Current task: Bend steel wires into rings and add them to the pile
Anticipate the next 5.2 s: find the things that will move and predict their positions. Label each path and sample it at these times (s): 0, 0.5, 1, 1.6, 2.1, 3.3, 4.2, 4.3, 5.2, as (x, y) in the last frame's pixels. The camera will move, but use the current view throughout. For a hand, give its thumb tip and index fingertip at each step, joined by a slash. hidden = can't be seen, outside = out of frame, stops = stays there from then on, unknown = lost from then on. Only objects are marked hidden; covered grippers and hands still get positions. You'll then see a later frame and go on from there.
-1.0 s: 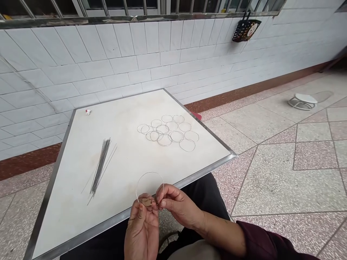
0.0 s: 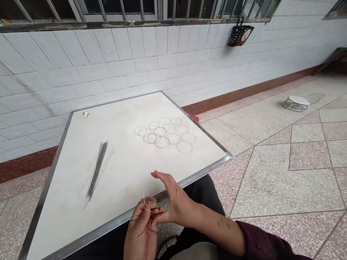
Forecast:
thin steel wire ring: (156, 194) (155, 195) (158, 188) (159, 183) (160, 186) (171, 211) (173, 210) (173, 209) (164, 197)
left hand: (151, 205)/(151, 205) (151, 202)/(152, 203) (153, 192)/(153, 193) (153, 192)/(155, 189) (149, 190)/(152, 189) (162, 206)/(168, 210) (164, 207)/(166, 211) (163, 207)/(164, 209) (156, 203)/(155, 205)
right hand: (151, 230)/(154, 173) (152, 221)/(152, 177) (154, 205)/(156, 174) (157, 199)/(160, 171) (157, 201)/(159, 173) (162, 207)/(160, 208) (164, 209)/(161, 210) (164, 208)/(160, 210) (158, 207)/(149, 185)

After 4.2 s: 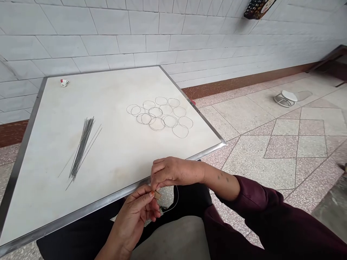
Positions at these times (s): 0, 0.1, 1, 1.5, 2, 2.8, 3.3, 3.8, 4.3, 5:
thin steel wire ring: (166, 194) (165, 194) (157, 182) (149, 182) (147, 179) (145, 177) (145, 171) (151, 174) (154, 173) (155, 174)
left hand: (156, 192)/(157, 194) (155, 191)/(156, 192) (147, 187)/(146, 189) (138, 185)/(138, 187) (136, 183)/(136, 187) (136, 177)/(138, 187) (135, 180)/(136, 179) (142, 182)/(145, 179) (146, 181)/(145, 183) (148, 178)/(148, 179)
right hand: (157, 195)/(152, 195) (157, 194)/(152, 194) (150, 192)/(141, 169) (148, 215)/(144, 161) (147, 206)/(142, 163) (142, 200)/(141, 162) (146, 202)/(153, 150) (147, 202)/(152, 155) (150, 200)/(150, 158) (160, 160)/(160, 162)

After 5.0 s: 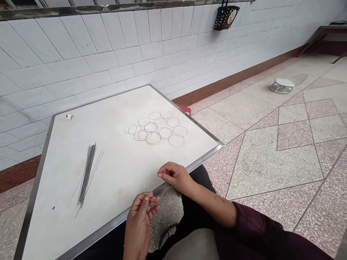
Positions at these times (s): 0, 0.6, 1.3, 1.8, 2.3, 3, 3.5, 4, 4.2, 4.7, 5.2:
thin steel wire ring: (155, 189) (153, 186) (153, 187) (153, 188) (159, 196) (159, 202) (158, 205) (158, 204) (158, 205) (158, 204) (157, 202)
left hand: (148, 195)/(149, 195) (145, 193)/(145, 191) (141, 194)/(145, 193) (144, 196)/(145, 195) (151, 200)/(155, 204) (153, 205)/(155, 213) (153, 208)/(156, 217) (149, 208)/(154, 214) (150, 207)/(154, 216) (150, 205)/(154, 214) (147, 200)/(153, 209)
right hand: (158, 175)/(159, 176) (159, 176)/(158, 175) (159, 177)/(158, 176) (159, 177)/(158, 175) (152, 201)/(149, 198) (152, 203)/(151, 205) (153, 211)/(149, 209) (152, 207)/(152, 205) (153, 208)/(150, 208) (152, 206)/(150, 205) (152, 202)/(150, 201)

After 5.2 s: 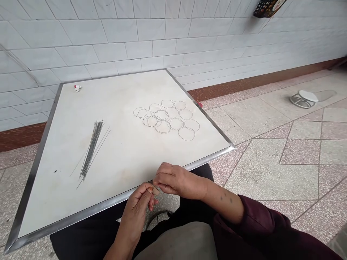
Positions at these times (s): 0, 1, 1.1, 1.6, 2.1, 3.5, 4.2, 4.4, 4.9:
thin steel wire ring: (163, 189) (167, 196) (167, 195) (169, 202) (160, 218) (161, 211) (167, 210) (167, 214) (166, 218)
left hand: (153, 186)/(158, 195) (158, 195)/(160, 206) (156, 195)/(161, 203) (157, 201)/(160, 211) (145, 194)/(170, 188) (147, 193)/(167, 188) (151, 198)/(155, 188) (154, 204)/(154, 190) (157, 210)/(153, 190)
right hand: (157, 189)/(155, 187) (160, 195)/(157, 195) (161, 191)/(160, 193) (165, 194)/(164, 196) (161, 198)/(158, 200) (158, 197)/(157, 199) (164, 194)/(163, 196) (162, 197)/(162, 199) (159, 204)/(159, 205)

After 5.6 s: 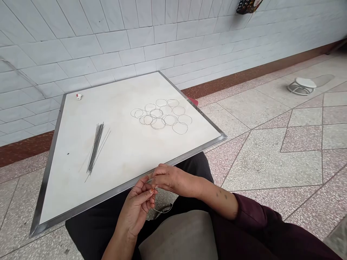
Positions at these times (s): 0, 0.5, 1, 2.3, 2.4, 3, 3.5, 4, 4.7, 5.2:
thin steel wire ring: (162, 198) (164, 201) (168, 202) (170, 206) (169, 206) (166, 198) (162, 190) (159, 188) (149, 186) (147, 181)
left hand: (156, 189)/(152, 177) (157, 191)/(155, 177) (162, 194)/(162, 180) (159, 197)/(156, 175) (159, 197)/(155, 175) (156, 193)/(151, 174) (153, 189)/(148, 172) (152, 186)/(148, 171) (140, 187)/(131, 172) (137, 184)/(128, 171)
right hand: (155, 188)/(153, 191) (157, 191)/(157, 195) (160, 196)/(159, 193) (161, 195)/(160, 200) (161, 195)/(160, 201) (156, 188)/(156, 187) (153, 183)/(155, 185) (149, 184)/(148, 184) (152, 169)/(151, 181) (152, 164)/(147, 173)

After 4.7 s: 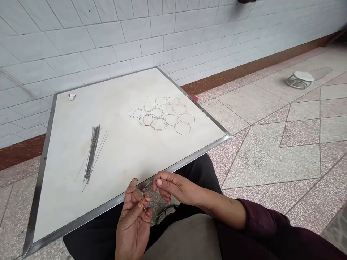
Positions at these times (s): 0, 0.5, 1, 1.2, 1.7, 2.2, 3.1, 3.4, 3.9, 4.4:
thin steel wire ring: (155, 199) (151, 192) (147, 181) (147, 181) (147, 178) (149, 177) (153, 190) (153, 190) stops
left hand: (144, 200)/(133, 181) (140, 195)/(130, 181) (140, 189)/(130, 176) (139, 187)/(130, 176) (138, 184)/(130, 176) (140, 185)/(130, 176) (143, 194)/(131, 182) (143, 195)/(132, 184) (141, 194)/(130, 185) (145, 194)/(134, 183)
right hand: (158, 181)/(156, 192) (156, 174)/(151, 184) (158, 169)/(152, 179) (161, 174)/(152, 182) (150, 195)/(151, 188) (155, 191)/(157, 194) (164, 208)/(163, 205) (165, 202)/(164, 200) (162, 205)/(164, 197) (167, 184)/(164, 175)

